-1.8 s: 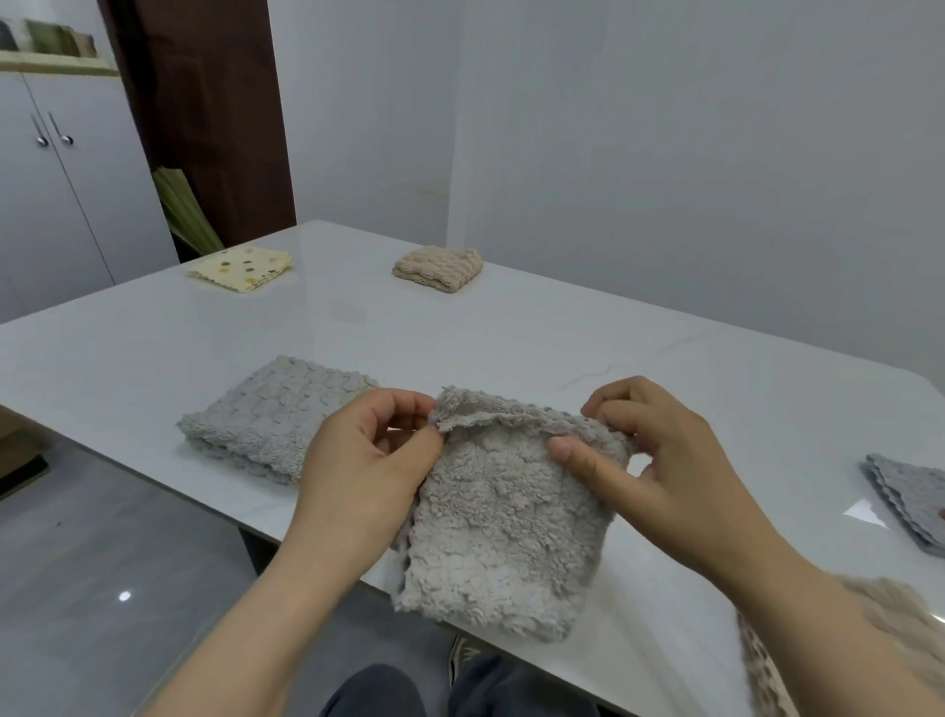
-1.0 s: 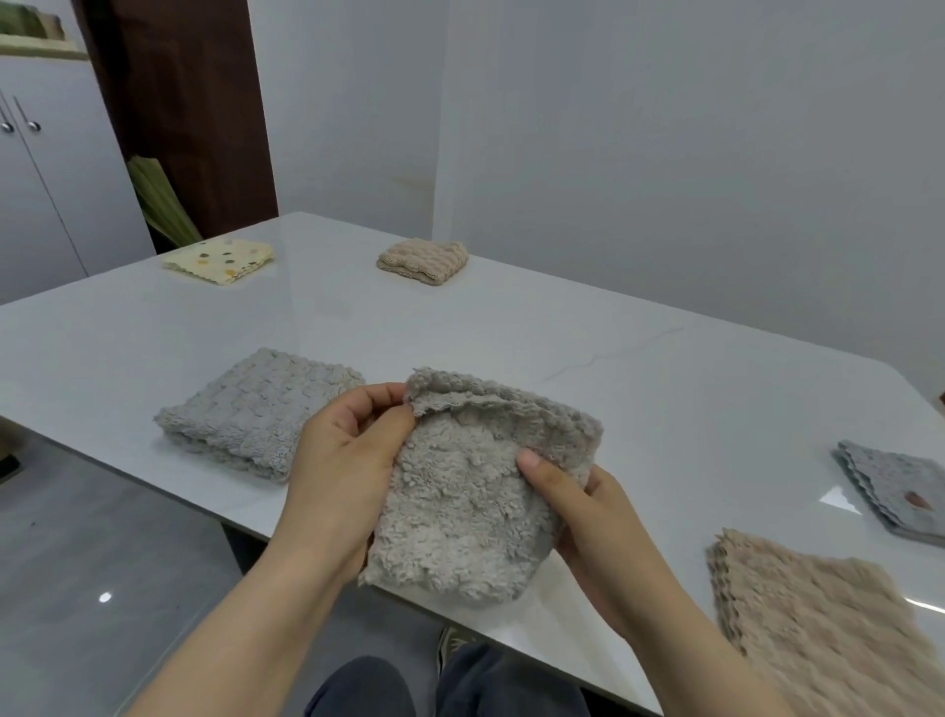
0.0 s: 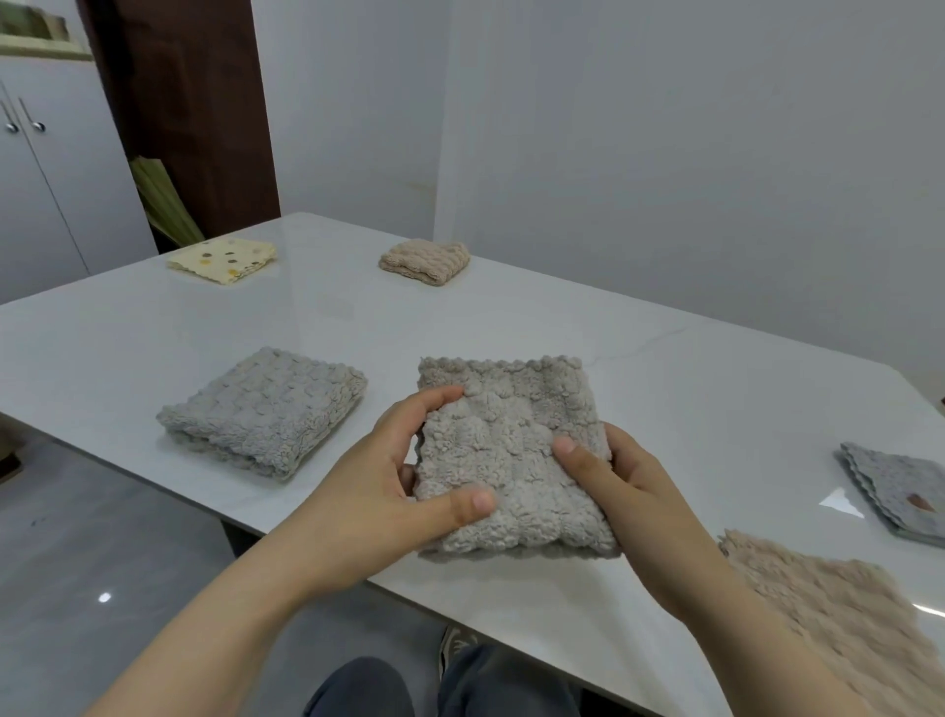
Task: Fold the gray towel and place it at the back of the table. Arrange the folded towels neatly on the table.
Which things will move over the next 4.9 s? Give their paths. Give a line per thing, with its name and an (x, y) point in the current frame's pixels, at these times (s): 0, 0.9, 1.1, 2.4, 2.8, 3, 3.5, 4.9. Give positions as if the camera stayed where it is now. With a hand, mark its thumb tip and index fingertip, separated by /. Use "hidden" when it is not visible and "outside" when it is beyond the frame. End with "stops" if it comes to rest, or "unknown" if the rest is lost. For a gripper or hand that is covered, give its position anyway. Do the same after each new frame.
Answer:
gray textured towel: (511, 455) (609, 395) (632, 376) (670, 330) (676, 328) stops
left hand: (504, 484)/(478, 370) (591, 406)/(591, 358) (625, 384)/(616, 341) (660, 327)/(652, 311) (656, 324)/(648, 310) (655, 331)/(651, 315) (684, 386)/(680, 369) (568, 274)/(575, 257)
right hand: (562, 446)/(543, 431) (659, 392)/(643, 371) (675, 375)/(666, 353) (698, 329)/(708, 317) (710, 324)/(722, 315) (724, 330)/(731, 323) (770, 402)/(764, 384) (616, 260)/(615, 244)

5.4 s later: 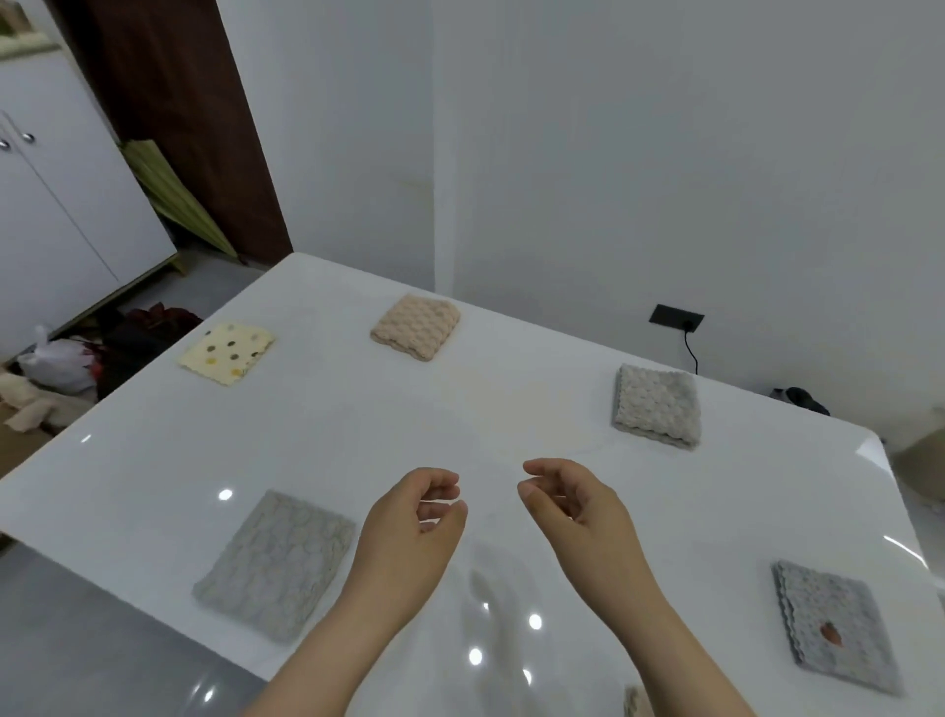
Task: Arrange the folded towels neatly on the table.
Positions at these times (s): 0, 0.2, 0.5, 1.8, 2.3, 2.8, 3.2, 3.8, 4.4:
left hand: (457, 500)/(462, 476) (414, 491)/(418, 468) (307, 478)/(315, 458) (232, 562)/(250, 527) (238, 573)/(255, 529) (198, 553)/(209, 516) (82, 516)/(99, 496) outside (15, 350)/(32, 345)
right hand: (527, 484)/(522, 466) (486, 472)/(482, 456) (386, 469)/(384, 455) (284, 597)/(315, 546) (288, 605)/(322, 551) (257, 569)/(290, 521) (132, 520)/(168, 483) outside/(14, 451) (65, 391)/(90, 380)

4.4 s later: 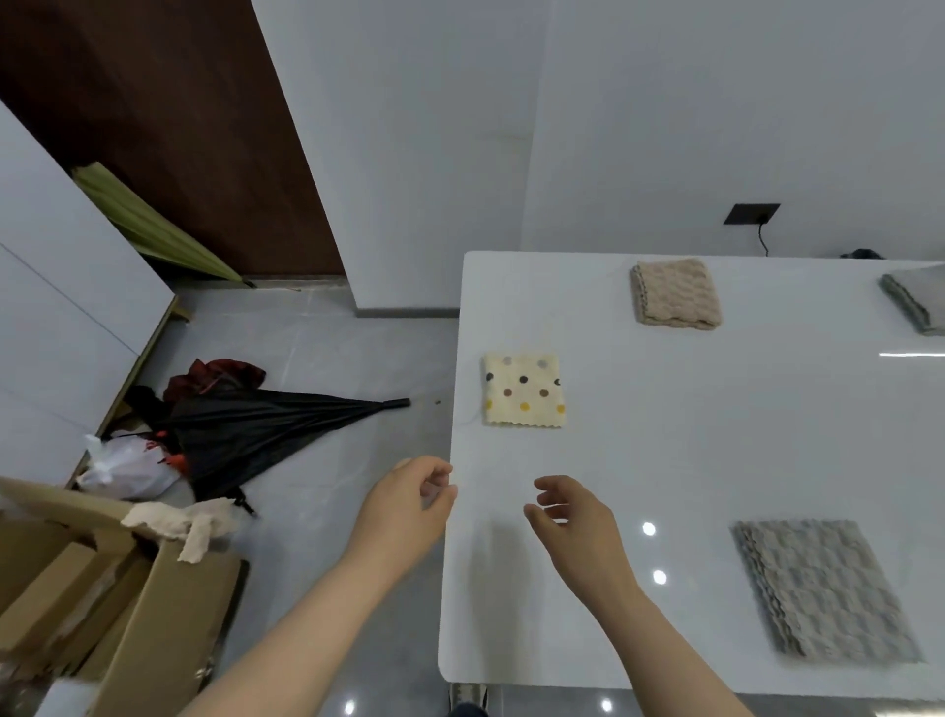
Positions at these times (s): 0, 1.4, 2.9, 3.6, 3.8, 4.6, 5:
left hand: (448, 478)/(451, 465) (468, 342)/(477, 336) (499, 367)/(493, 370) (486, 339)/(497, 339) (480, 322)/(491, 322) (521, 250)/(531, 256) (532, 248)/(540, 254)
right hand: (532, 502)/(535, 479) (495, 406)/(518, 419) (486, 419)/(494, 425) (487, 378)/(503, 385) (483, 357)/(498, 364) (515, 283)/(526, 291) (526, 280)/(537, 291)

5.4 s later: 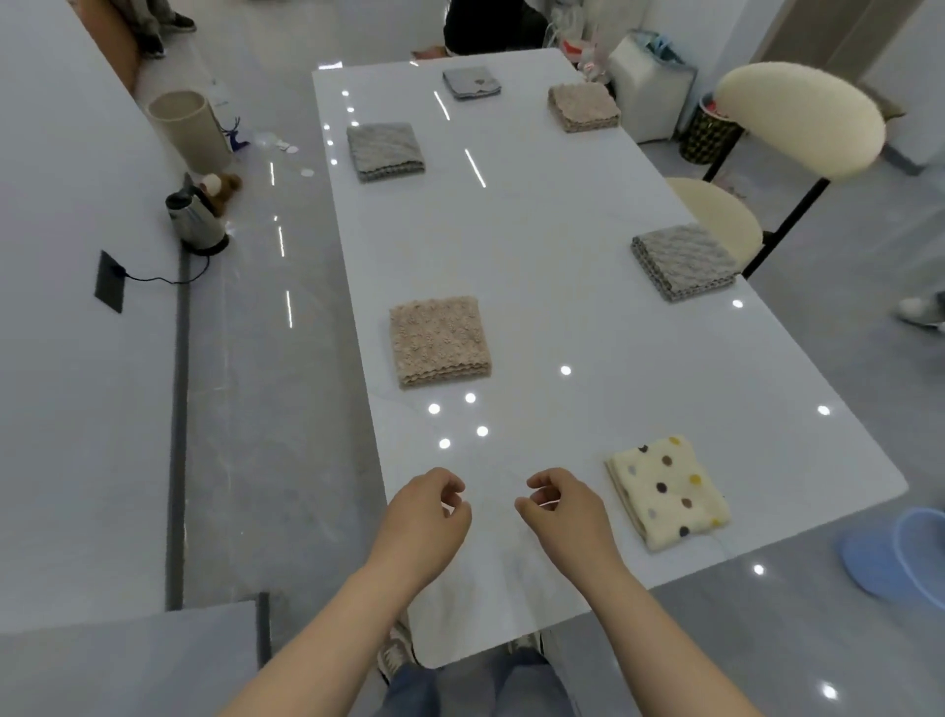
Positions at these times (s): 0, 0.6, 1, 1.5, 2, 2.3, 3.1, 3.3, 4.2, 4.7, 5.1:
left hand: (460, 491)/(464, 479) (548, 499)/(549, 488) (608, 497)/(620, 460) (609, 516)/(623, 477) (599, 506)/(608, 464) (599, 498)/(601, 459) (425, 432)/(439, 417) (405, 423)/(421, 410) (424, 331)/(437, 324) (409, 298)/(420, 299) (416, 316)/(423, 312)
right hand: (521, 493)/(528, 477) (636, 518)/(642, 499) (659, 504)/(673, 475) (648, 513)/(663, 483) (645, 512)/(659, 480) (647, 511)/(664, 478) (485, 458)/(503, 436) (462, 452)/(484, 431) (470, 392)/(488, 384) (436, 365)/(461, 376) (434, 358)/(457, 379)

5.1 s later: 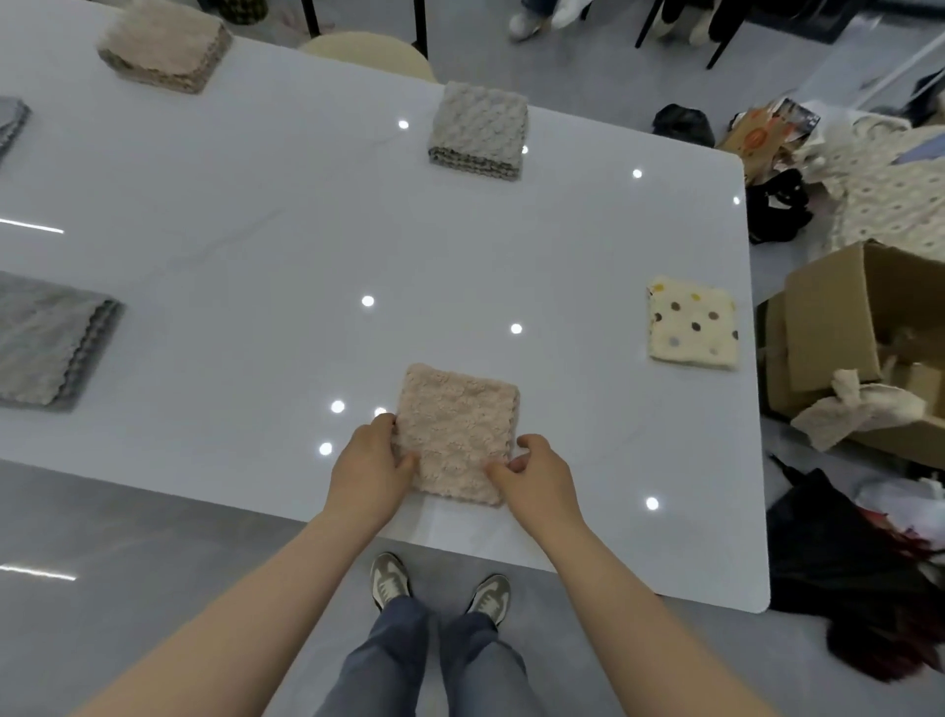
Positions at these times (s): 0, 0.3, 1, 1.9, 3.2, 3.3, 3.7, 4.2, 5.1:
beige textured towel: (458, 433) (456, 442) (444, 447) (433, 444) stops
left hand: (411, 448)/(404, 435) (413, 458)/(405, 441) (395, 460)/(388, 439) (385, 457)/(377, 436) (380, 489)/(372, 459) (365, 496)/(360, 467) (201, 528)/(205, 492) outside outside
right hand: (490, 455)/(515, 439) (483, 468)/(501, 455) (470, 477)/(482, 465) (458, 472)/(472, 463) (451, 486)/(449, 448) (442, 487)/(438, 449) (288, 511)/(295, 470) (63, 522)/(84, 482) (21, 362)/(59, 343)

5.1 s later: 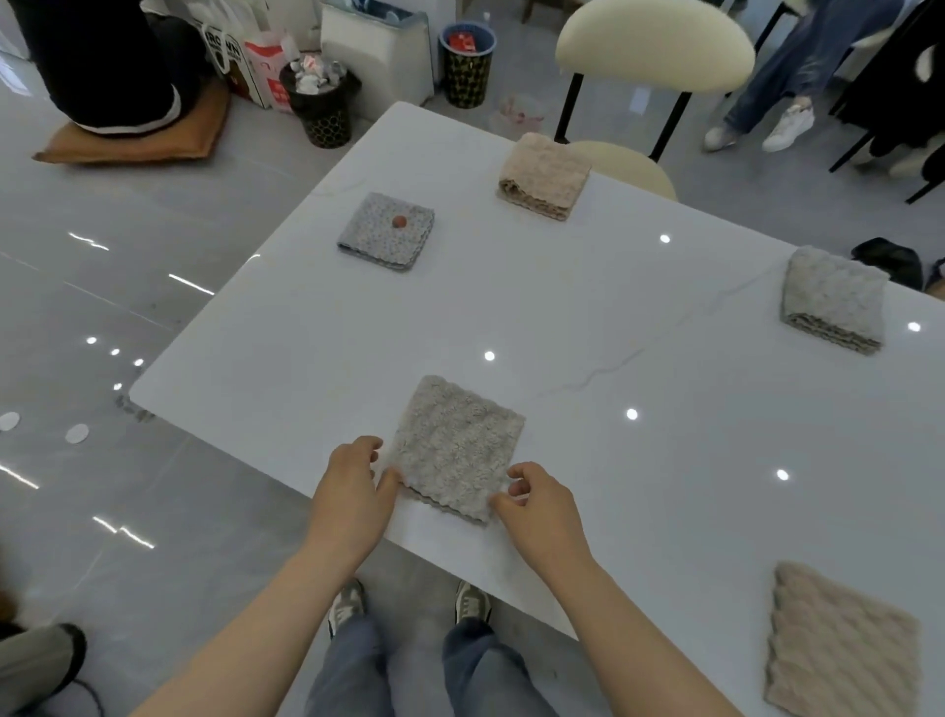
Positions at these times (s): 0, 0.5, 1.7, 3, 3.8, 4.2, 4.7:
gray textured towel: (456, 448) (452, 444) (473, 465) stops
left hand: (393, 460)/(378, 434) (403, 445)/(393, 410) (423, 468)/(430, 427) (420, 475)/(426, 433) (409, 478)/(413, 443) (401, 485)/(408, 460) (231, 417)/(252, 394)
right hand: (496, 487)/(505, 464) (472, 474)/(495, 463) (491, 500)/(509, 491) (488, 506)/(502, 500) (500, 516)/(520, 507) (480, 516)/(482, 508) (303, 443)/(313, 438)

